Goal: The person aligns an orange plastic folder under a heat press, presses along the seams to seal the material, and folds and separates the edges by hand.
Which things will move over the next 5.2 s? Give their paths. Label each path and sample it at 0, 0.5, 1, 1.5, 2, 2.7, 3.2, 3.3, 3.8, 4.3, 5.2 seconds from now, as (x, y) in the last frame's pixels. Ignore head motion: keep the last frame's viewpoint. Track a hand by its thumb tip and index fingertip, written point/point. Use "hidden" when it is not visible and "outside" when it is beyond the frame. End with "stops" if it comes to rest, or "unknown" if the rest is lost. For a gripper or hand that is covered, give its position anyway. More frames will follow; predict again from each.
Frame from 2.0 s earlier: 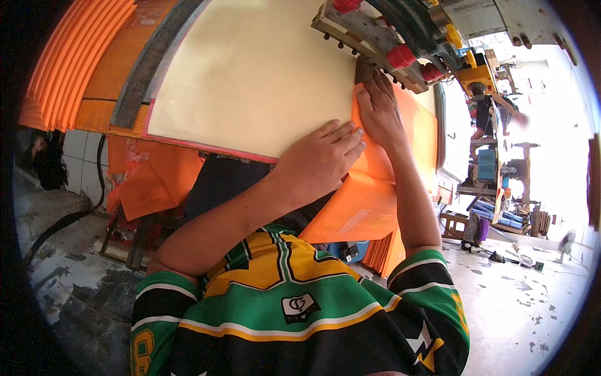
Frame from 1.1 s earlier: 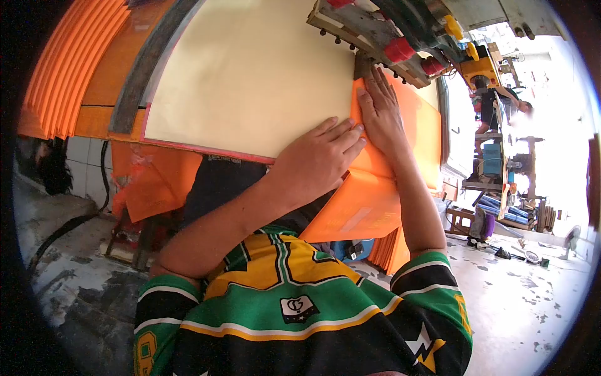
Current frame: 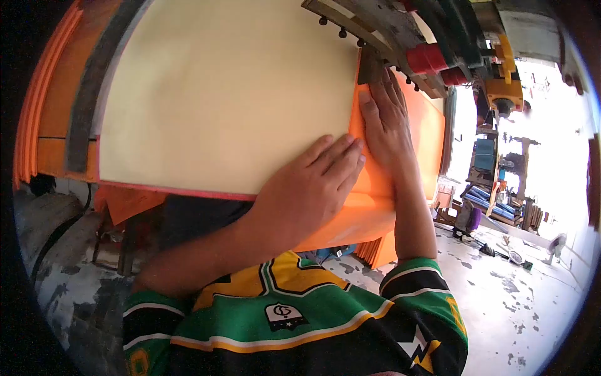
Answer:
orange plastic folder: (380, 184) (379, 171) (380, 175) stops

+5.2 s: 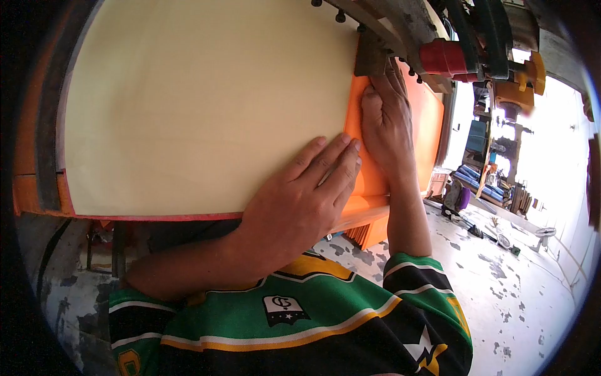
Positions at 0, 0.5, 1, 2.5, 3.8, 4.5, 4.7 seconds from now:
orange plastic folder: (375, 180) (374, 181) (387, 188) (376, 178) (376, 190) stops
left hand: (332, 200)/(350, 162) (328, 199)/(349, 161) (350, 181)/(368, 143) (371, 134)/(367, 87) (350, 158)/(351, 108) stops
right hand: (368, 90)/(369, 59) (373, 93)/(372, 64) (375, 92)/(389, 55) (397, 101)/(404, 68) (367, 84)/(377, 46) (364, 81)/(369, 48) (364, 81)/(368, 48)

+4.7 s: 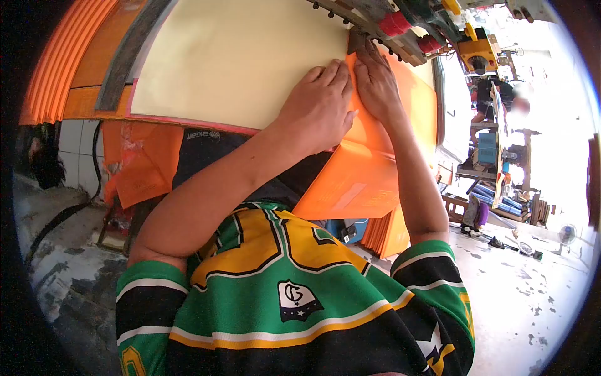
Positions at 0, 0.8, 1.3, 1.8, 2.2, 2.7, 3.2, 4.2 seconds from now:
right hand: (357, 62)/(358, 41) (359, 62)/(359, 40) (360, 61)/(359, 40) (358, 60)/(357, 36) (358, 61)/(357, 38) (358, 61)/(359, 41) (360, 63)/(360, 40) (372, 110)/(374, 91)

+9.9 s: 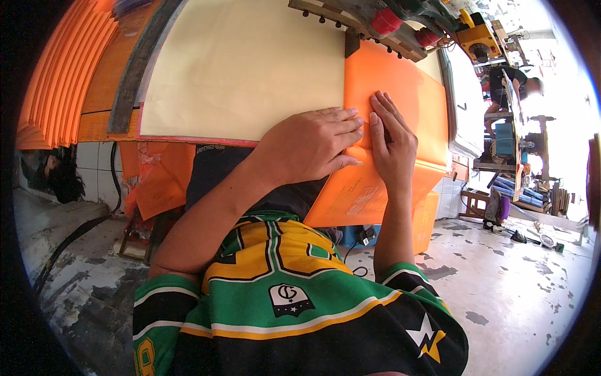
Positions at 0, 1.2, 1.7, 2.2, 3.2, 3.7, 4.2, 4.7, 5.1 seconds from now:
left hand: (350, 161)/(356, 130) (351, 161)/(359, 130) (349, 161)/(359, 130) (347, 160)/(357, 132) (347, 171)/(361, 141) stops

